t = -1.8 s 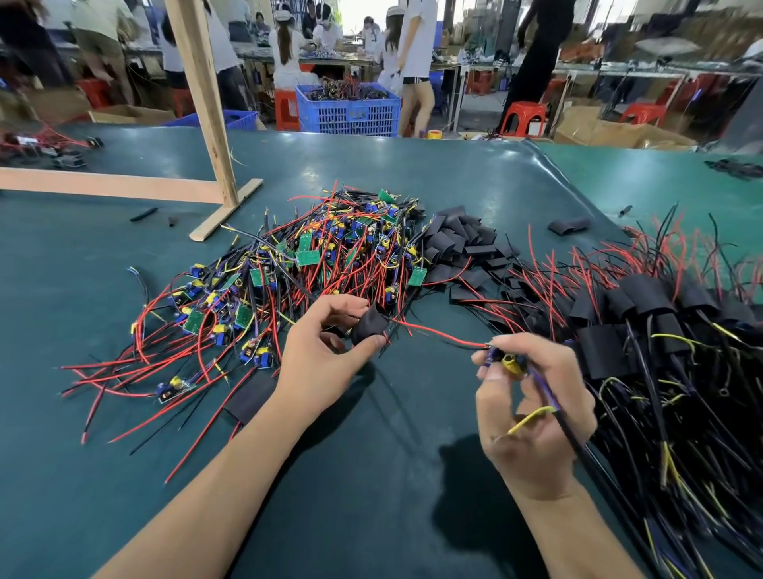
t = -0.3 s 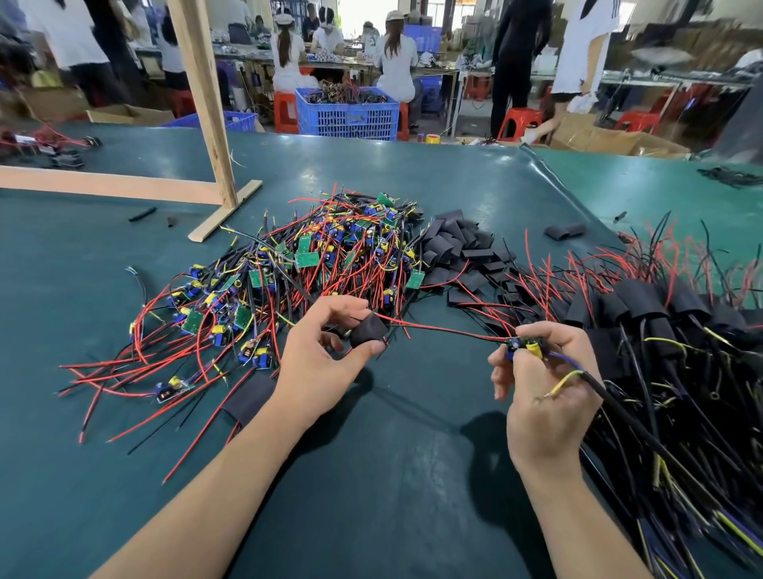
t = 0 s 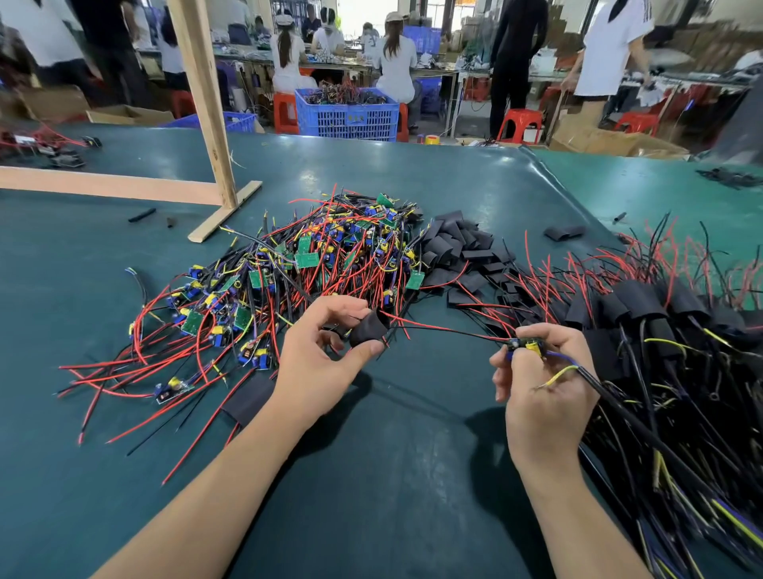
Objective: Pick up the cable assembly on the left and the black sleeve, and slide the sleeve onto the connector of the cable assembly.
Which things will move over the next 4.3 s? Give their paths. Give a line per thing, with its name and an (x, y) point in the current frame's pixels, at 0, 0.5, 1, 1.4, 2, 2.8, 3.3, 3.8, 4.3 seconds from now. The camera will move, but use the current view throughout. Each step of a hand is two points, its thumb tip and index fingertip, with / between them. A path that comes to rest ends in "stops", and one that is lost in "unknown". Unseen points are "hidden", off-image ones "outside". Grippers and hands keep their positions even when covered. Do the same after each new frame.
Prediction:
cable assembly with small circuit board: (525, 347) (512, 345) (453, 351) (448, 360) (433, 352) (432, 355) (431, 358) (429, 360) hidden
black sleeve: (368, 330) (373, 338) (399, 356) (417, 368) (405, 358) (408, 359) (412, 359) (412, 358) hidden
left hand: (378, 347)/(366, 310) (375, 353)/(376, 318) (405, 374)/(404, 335) (418, 383)/(424, 354) (412, 371)/(411, 360) (418, 370)/(415, 349) (427, 374)/(417, 321) (416, 372)/(409, 339) (398, 344)/(398, 327)
right hand: (521, 354)/(522, 338) (507, 350)/(506, 335) (453, 347)/(450, 334) (452, 347)/(451, 346) (437, 358)/(440, 342) (437, 357)/(441, 344) (437, 358)/(433, 358) (427, 353)/(426, 376) (657, 276)/(637, 287)

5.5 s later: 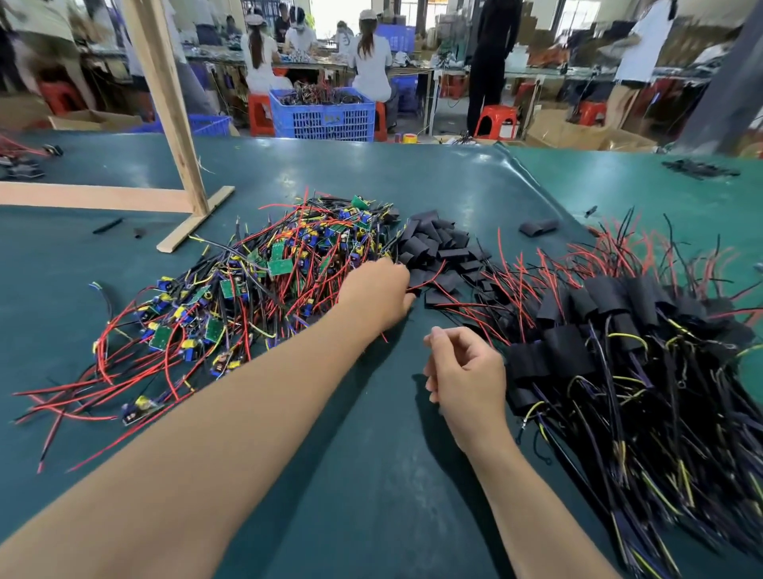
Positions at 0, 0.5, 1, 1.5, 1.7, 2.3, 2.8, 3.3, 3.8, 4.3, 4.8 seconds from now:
cable assembly with small circuit board: hidden (381, 274) (408, 358) (405, 371) (407, 380) (406, 369) (450, 328) (429, 354) (483, 335) (519, 333) (532, 337)
black sleeve: hidden hidden hidden hidden hidden hidden (371, 317) (368, 338) (364, 360) (361, 382) (348, 344)
left hand: (411, 287)/(394, 281) (375, 269)/(378, 273) (390, 383)/(399, 371) (395, 298)/(414, 296) (408, 257)/(413, 251) (426, 302)/(407, 279) (400, 327)/(386, 307) (396, 340)/(403, 340) (403, 365)/(406, 348) (351, 395)/(353, 356) (356, 361)/(353, 322)
right hand: (436, 332)/(425, 350) (436, 331)/(425, 351) (416, 337)/(413, 340) (430, 352)/(417, 335) (428, 345)/(424, 334) (418, 368)/(417, 340) (444, 330)/(467, 304) (409, 360)/(410, 342) (446, 335)/(465, 321) (479, 323)/(498, 314) (490, 320)/(513, 319)

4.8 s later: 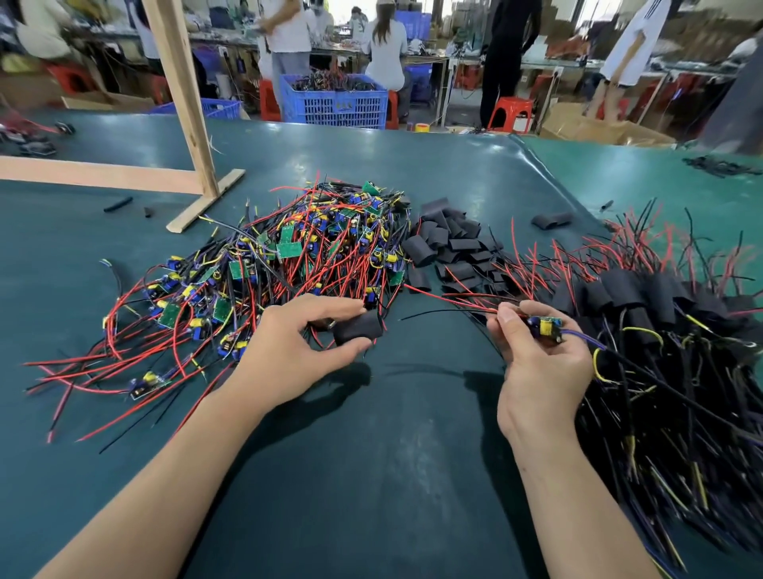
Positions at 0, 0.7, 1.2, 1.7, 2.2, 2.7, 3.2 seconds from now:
cable assembly with small circuit board: (545, 327) (510, 327) (501, 329) (429, 328) (424, 328) (407, 332) (404, 336)
black sleeve: (356, 327) (352, 316) (356, 321) (389, 341) stops
left hand: (364, 345)/(362, 306) (363, 331)/(353, 290) (365, 338)/(360, 296) (397, 355)/(391, 312) (400, 355)/(398, 312) stops
right hand: (502, 308)/(526, 308) (469, 314)/(486, 314) (461, 319)/(476, 318) (443, 319)/(424, 312) (434, 331)/(437, 315) (425, 334)/(412, 317) (414, 339)/(402, 306)

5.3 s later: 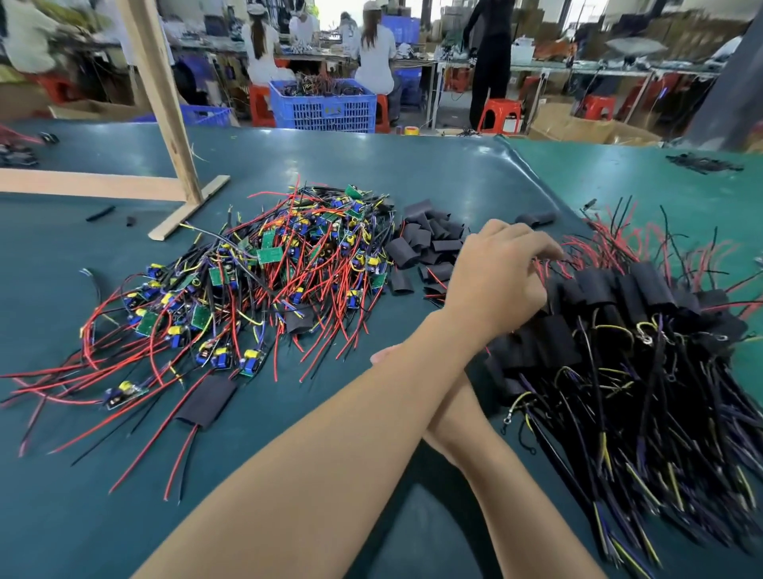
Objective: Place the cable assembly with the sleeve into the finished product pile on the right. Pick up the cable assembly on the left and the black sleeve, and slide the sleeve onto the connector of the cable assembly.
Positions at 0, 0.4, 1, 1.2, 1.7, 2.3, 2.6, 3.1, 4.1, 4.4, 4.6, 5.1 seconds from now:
cable assembly with small circuit board: hidden hidden hidden (369, 250) (312, 276) (410, 315) (420, 328) (419, 346) (454, 326) (454, 323) (477, 319) (514, 308)
left hand: (515, 274)/(551, 259) (368, 277)/(361, 258) (378, 268)/(364, 259) (380, 252)/(371, 255) (322, 290)/(308, 269) (410, 339)/(409, 301) (388, 309)/(395, 301) (399, 275)/(409, 260) (367, 355)/(376, 325) (359, 335)/(368, 306) (359, 334)/(373, 308) (363, 342)/(370, 301)

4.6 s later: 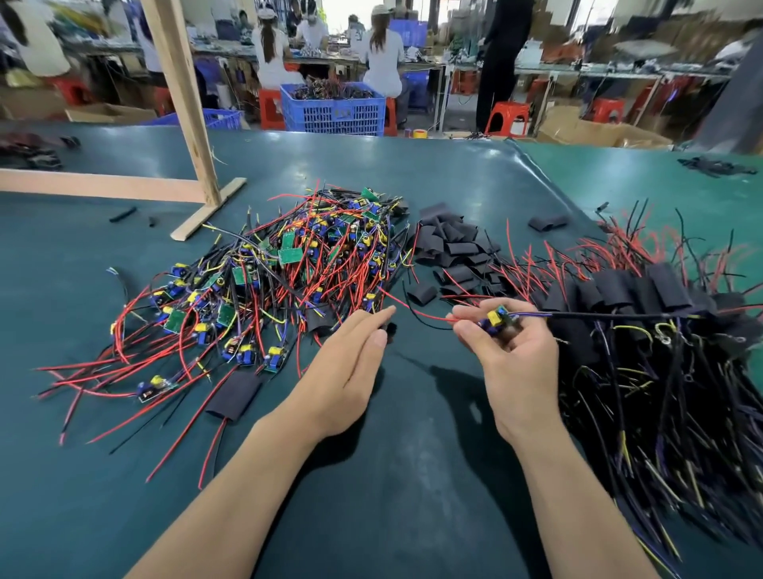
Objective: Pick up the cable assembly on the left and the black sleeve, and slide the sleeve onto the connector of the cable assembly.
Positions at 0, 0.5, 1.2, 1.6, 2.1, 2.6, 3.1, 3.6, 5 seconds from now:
cable assembly with small circuit board: (496, 319) (534, 308) (472, 324) (482, 322) (468, 336) (515, 321) (541, 316) (515, 319) (454, 328)
black sleeve: (389, 331) (382, 328) (378, 347) (357, 340) (354, 341) (355, 332) (359, 332) (349, 334) (405, 357)
left hand: (382, 332)/(394, 307) (385, 340)/(392, 300) (385, 308)/(415, 309) (357, 299)/(373, 301) (356, 304)/(373, 308) (375, 307)/(378, 324) (372, 332)/(381, 281) (385, 323)/(360, 329) (416, 363)/(422, 330)
right hand: (461, 324)/(477, 309) (501, 299)/(508, 295) (433, 325)/(431, 315) (435, 321)/(438, 310) (421, 335)/(424, 325) (469, 310)/(469, 304) (480, 303)/(493, 299) (458, 315)/(467, 309) (437, 336)/(445, 320)

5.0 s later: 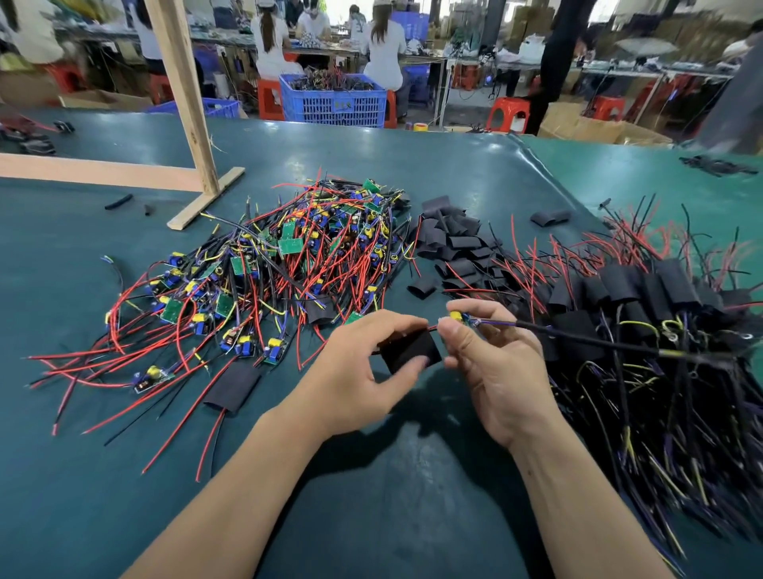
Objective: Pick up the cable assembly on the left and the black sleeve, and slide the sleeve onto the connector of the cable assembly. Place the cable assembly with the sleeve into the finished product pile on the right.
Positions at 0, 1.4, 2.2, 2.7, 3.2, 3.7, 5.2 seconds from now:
cable assembly with small circuit board: (460, 320) (431, 325) (438, 321) (431, 330) (644, 266) stops
black sleeve: (409, 350) (404, 339) (423, 324) (420, 330) (642, 263) stops
cable assembly with small circuit board: (353, 318) (353, 318) (353, 318) (353, 318) (353, 318) (353, 318) (405, 312)
left hand: (420, 356)/(426, 322) (418, 341)/(422, 319) (424, 343)/(411, 303) (418, 344)/(417, 306) (385, 307)/(391, 293) (346, 314)/(330, 289) (392, 297)/(407, 313)
right hand: (443, 328)/(450, 313) (445, 328)/(440, 315) (453, 314)/(445, 315) (429, 322)/(429, 349) (633, 258)/(614, 262) (489, 291)/(478, 290) (411, 323)/(394, 311)

